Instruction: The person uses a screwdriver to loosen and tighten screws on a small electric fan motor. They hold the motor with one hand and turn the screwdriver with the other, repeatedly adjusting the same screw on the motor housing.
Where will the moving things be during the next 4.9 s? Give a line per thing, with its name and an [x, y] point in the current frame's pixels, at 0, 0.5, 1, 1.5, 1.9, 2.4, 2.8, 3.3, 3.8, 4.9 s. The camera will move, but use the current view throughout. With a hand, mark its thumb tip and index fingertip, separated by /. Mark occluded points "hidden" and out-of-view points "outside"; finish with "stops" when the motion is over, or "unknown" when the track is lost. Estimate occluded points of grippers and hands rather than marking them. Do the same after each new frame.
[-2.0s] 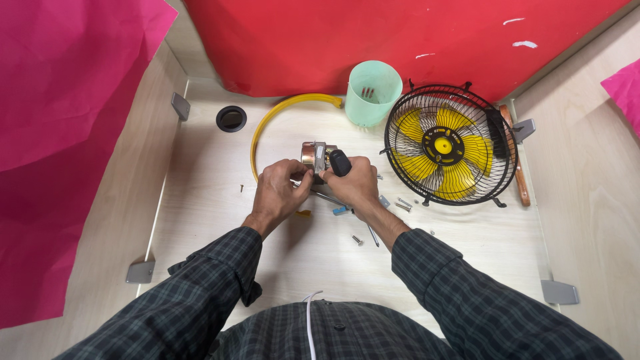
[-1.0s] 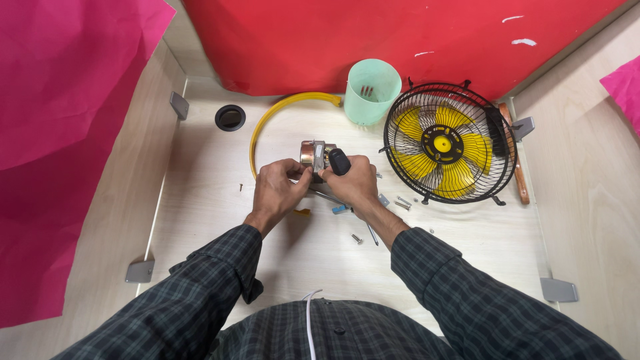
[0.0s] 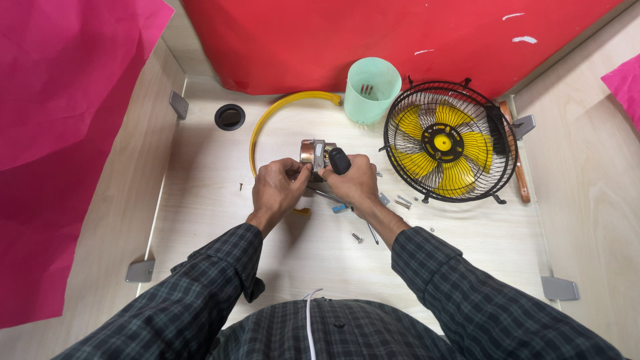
black-handled screwdriver: [353, 191] [353, 191] [368, 169] [370, 194] [356, 193] [355, 189] [357, 189] [357, 189] [366, 166] [385, 163]
right hand: [322, 173]/[330, 177] [321, 173]/[327, 178] [362, 128]/[368, 139] [342, 172]/[357, 169] [326, 171]/[344, 172] [324, 170]/[339, 172] [323, 171]/[340, 172] [323, 171]/[337, 172] [388, 134]/[373, 139] [414, 146]/[411, 152]

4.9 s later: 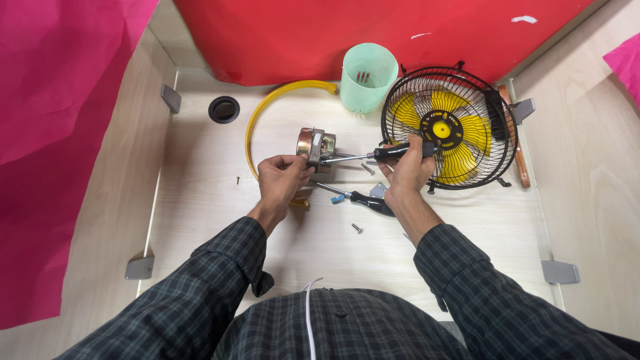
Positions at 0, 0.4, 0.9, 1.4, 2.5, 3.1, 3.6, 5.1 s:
right hand: [411, 136]/[408, 142] [413, 138]/[409, 142] [401, 137]/[412, 139] [390, 140]/[423, 143] [390, 142]/[415, 141] [387, 139]/[431, 141] [391, 137]/[427, 135] [391, 132]/[419, 134]

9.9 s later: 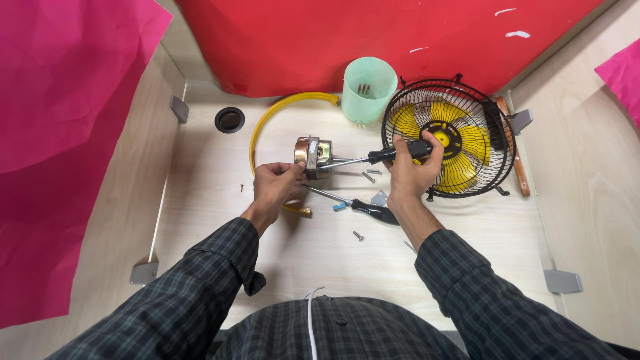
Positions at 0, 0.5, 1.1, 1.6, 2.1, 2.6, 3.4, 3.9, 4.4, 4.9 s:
black-handled screwdriver: [377, 157] [379, 160] [364, 184] [349, 198] [347, 197] [348, 194] stops
right hand: [398, 140]/[420, 135] [406, 144]/[426, 140] [334, 153]/[348, 142] [317, 166]/[330, 158] stops

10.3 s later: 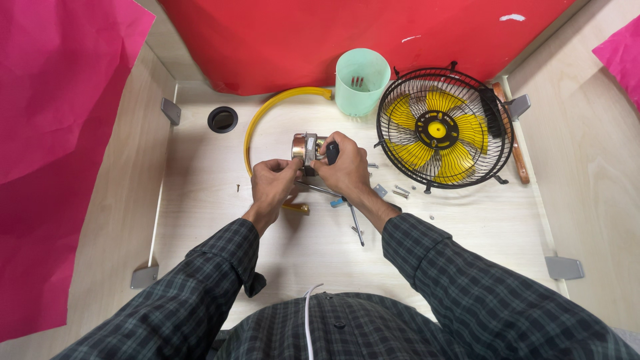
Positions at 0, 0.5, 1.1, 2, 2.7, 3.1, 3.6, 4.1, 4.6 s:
black-handled screwdriver: [347, 190] [347, 189] [346, 191] [347, 191] [347, 191] [347, 191] [346, 191] [352, 178] [374, 147]
left hand: [298, 162]/[297, 171] [300, 168]/[299, 170] [298, 166]/[298, 170] [298, 170]/[299, 171] [298, 166]/[297, 170] [297, 167]/[297, 171] [299, 167]/[298, 171] [299, 167]/[299, 169] [306, 167]/[305, 160]
right hand: [313, 163]/[324, 156] [313, 163]/[324, 155] [312, 164]/[324, 155] [313, 164]/[324, 155] [312, 164]/[324, 156] [313, 164]/[323, 156] [312, 164]/[324, 156] [331, 137]/[343, 130] [404, 130]/[424, 121]

